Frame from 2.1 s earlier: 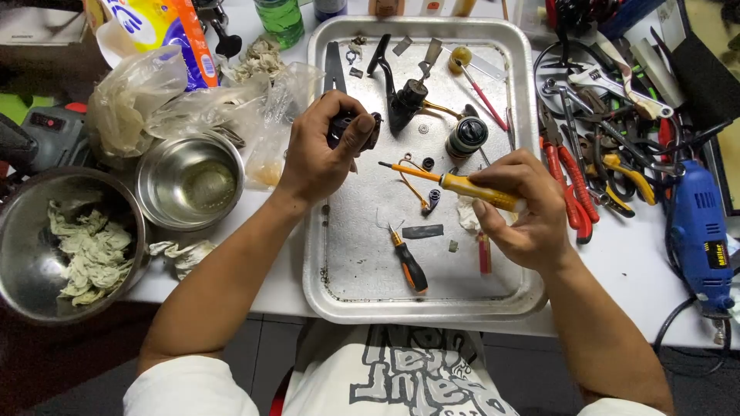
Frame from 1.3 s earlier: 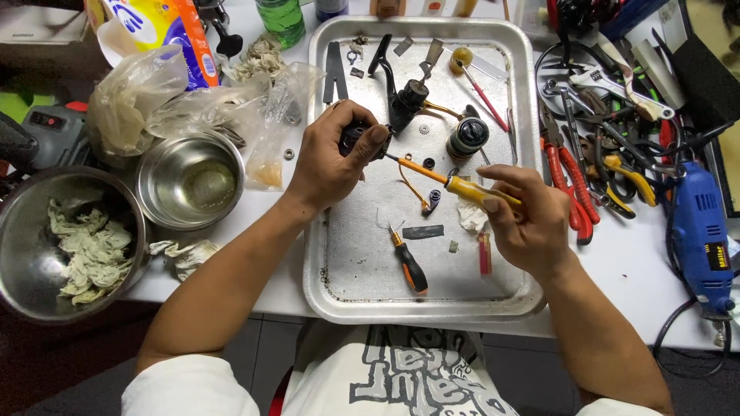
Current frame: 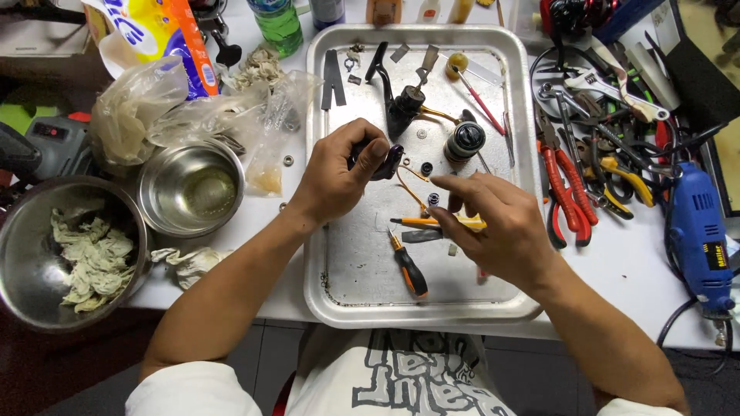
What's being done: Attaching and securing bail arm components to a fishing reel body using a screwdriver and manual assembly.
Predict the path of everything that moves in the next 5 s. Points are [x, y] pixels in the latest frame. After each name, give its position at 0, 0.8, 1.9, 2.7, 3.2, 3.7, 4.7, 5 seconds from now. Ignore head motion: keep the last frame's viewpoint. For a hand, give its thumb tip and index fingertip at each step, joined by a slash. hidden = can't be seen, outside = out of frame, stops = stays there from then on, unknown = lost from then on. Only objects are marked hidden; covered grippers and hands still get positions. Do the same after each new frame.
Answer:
yellow-handled screwdriver: [445, 223] [420, 221] stops
black reel rotor: [382, 159] [360, 148] [360, 153] [365, 162] [363, 169] [379, 184] [356, 167] [364, 184]
left hand: [386, 137]/[387, 152] [372, 128]/[371, 138] [376, 123]/[374, 153] [377, 125]/[368, 171] [370, 118]/[380, 178] [382, 131]/[396, 194] [392, 166]/[368, 162] [389, 185]/[385, 154]
right hand: [434, 208]/[431, 178] [385, 168]/[387, 151] [380, 166]/[383, 151] [399, 174]/[400, 175] [421, 166]/[416, 152] [418, 175]/[411, 171] [426, 168]/[426, 166] [431, 169]/[431, 168]

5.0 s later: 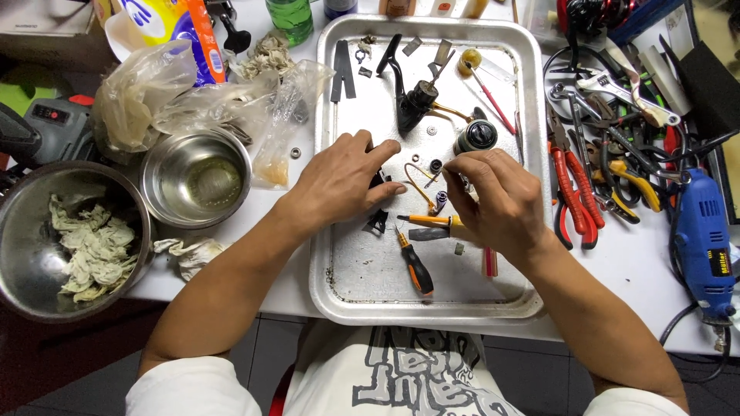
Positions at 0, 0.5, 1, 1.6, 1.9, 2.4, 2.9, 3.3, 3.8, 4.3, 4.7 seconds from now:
black reel rotor: [378, 180] [409, 156] stops
thin metal bail spring pin: [436, 177] [434, 178] [440, 178] [435, 194] [439, 201] [442, 206] [441, 206] [443, 209] hidden hidden hidden
left hand: [400, 183]/[396, 151] [409, 197]/[404, 141] [426, 185]/[423, 182] [431, 197]/[430, 188] [434, 201]/[433, 202] [433, 205]/[434, 205] [433, 204]/[433, 202] [436, 210]/[440, 205] stops
right hand: [446, 167]/[446, 167] [445, 172]/[446, 169] [448, 173]/[453, 167] [446, 195]/[442, 191] [442, 198]/[439, 200] [450, 204]/[445, 204] [448, 200]/[442, 202] [448, 212]/[444, 205] [448, 210]/[446, 218] stops

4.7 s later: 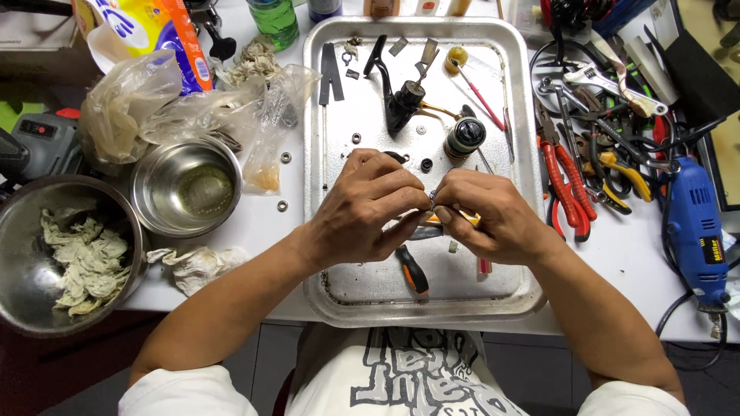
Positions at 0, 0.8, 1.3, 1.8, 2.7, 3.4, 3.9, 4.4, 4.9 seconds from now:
right hand: [436, 208]/[439, 217] [441, 209]/[436, 213] [443, 206]/[436, 210] [440, 204]/[435, 210] [437, 213]/[435, 224] [447, 201]/[448, 212] [440, 205]/[440, 216] [440, 207]/[442, 217] [455, 201]/[443, 195]

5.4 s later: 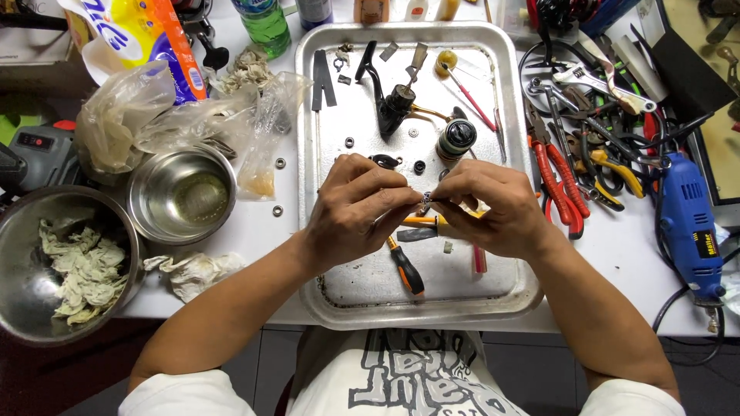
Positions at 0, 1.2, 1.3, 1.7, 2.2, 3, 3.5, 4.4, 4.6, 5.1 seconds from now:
gold bail wire: hidden hidden hidden [412, 196] [412, 196] [412, 196] [412, 196] [428, 161] [422, 175] [422, 175]
thin metal bail spring pin: [427, 200] [425, 206] [425, 207] [439, 196] [426, 204] [431, 209] [452, 184] [514, 147] [512, 147] [505, 150]
left hand: [418, 201]/[420, 201] [419, 205]/[420, 205] [421, 207]/[420, 208] [424, 209]/[420, 185] [419, 202]/[424, 202] [416, 207]/[418, 210] [432, 211]/[426, 153] [475, 206]/[456, 205] [474, 204]/[452, 208] [416, 208]/[448, 150]
right hand: [436, 199]/[434, 198] [435, 200]/[432, 204] [434, 201]/[430, 206] [446, 194]/[447, 195] [431, 201]/[428, 200] [441, 204]/[440, 209] [460, 184]/[458, 180] [520, 152]/[527, 146] [519, 153]/[526, 145] [509, 153]/[513, 148]

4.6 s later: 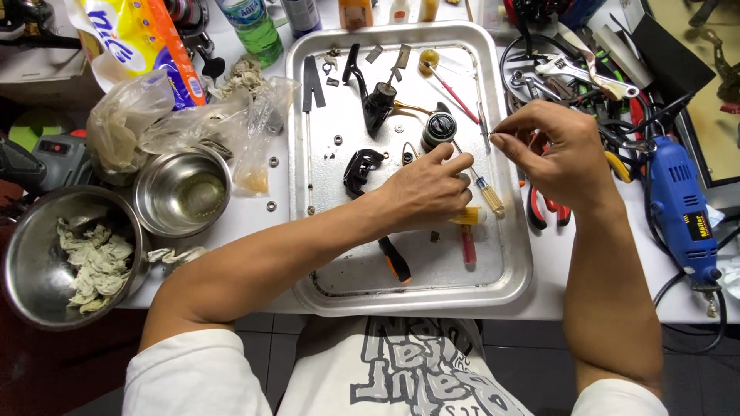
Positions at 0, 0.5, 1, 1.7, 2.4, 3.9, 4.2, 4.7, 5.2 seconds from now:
black reel rotor: [362, 169] [360, 172] [357, 175] [356, 170] [390, 182] [379, 195] [381, 195] [378, 195] [340, 153]
thin metal bail spring pin: [486, 134] [480, 137] [470, 140] [466, 143] [404, 183] [394, 176] [392, 181] hidden hidden
left hand: [459, 195]/[437, 199] [399, 197]/[425, 140] [356, 200]/[385, 150] [360, 195]/[379, 137] [381, 186]/[401, 172] [387, 201]/[410, 198] [391, 202]/[408, 203] [377, 208]/[416, 191] [337, 173]/[371, 133]
right hand: [493, 139]/[499, 131] [483, 140]/[488, 136] [476, 144]/[479, 141] [471, 152]/[475, 144] [412, 187]/[412, 179] [402, 186]/[398, 171] [398, 193]/[400, 177] [412, 187]/[412, 158] [450, 197]/[455, 179]

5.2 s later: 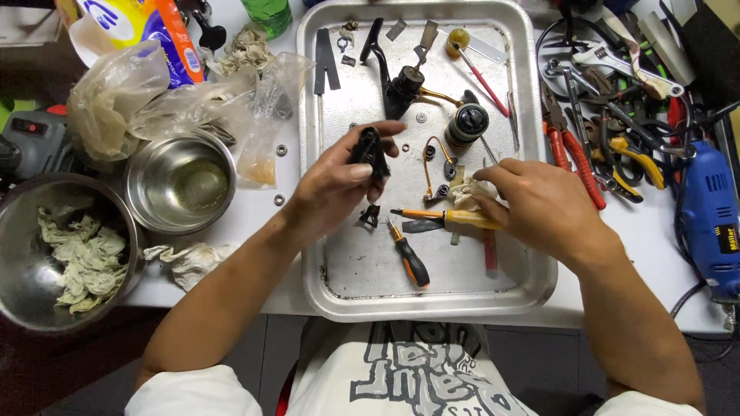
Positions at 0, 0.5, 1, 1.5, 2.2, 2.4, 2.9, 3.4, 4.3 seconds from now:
black reel rotor: [369, 156] [332, 122] [329, 119] [337, 126] [366, 151] [371, 157] [368, 161] [370, 162] [377, 171]
small black rotor arm cover: [370, 215] [370, 215] [370, 215] [364, 216] [404, 187] [403, 181] [403, 180] [391, 167] [392, 174]
left hand: [363, 177]/[398, 128] [334, 146]/[359, 93] [337, 140]/[349, 89] [340, 146]/[352, 97] [373, 175]/[383, 125] [383, 181]/[385, 133] [389, 180]/[385, 138] [381, 184]/[380, 133] [383, 191]/[397, 145]
right hand: [474, 199]/[479, 178] [493, 196]/[497, 193] [456, 203]/[473, 171] [386, 224]/[359, 224] [409, 202]/[409, 171] [405, 199]/[411, 165] [409, 191]/[411, 163] [393, 188]/[406, 162] [402, 179]/[398, 158]

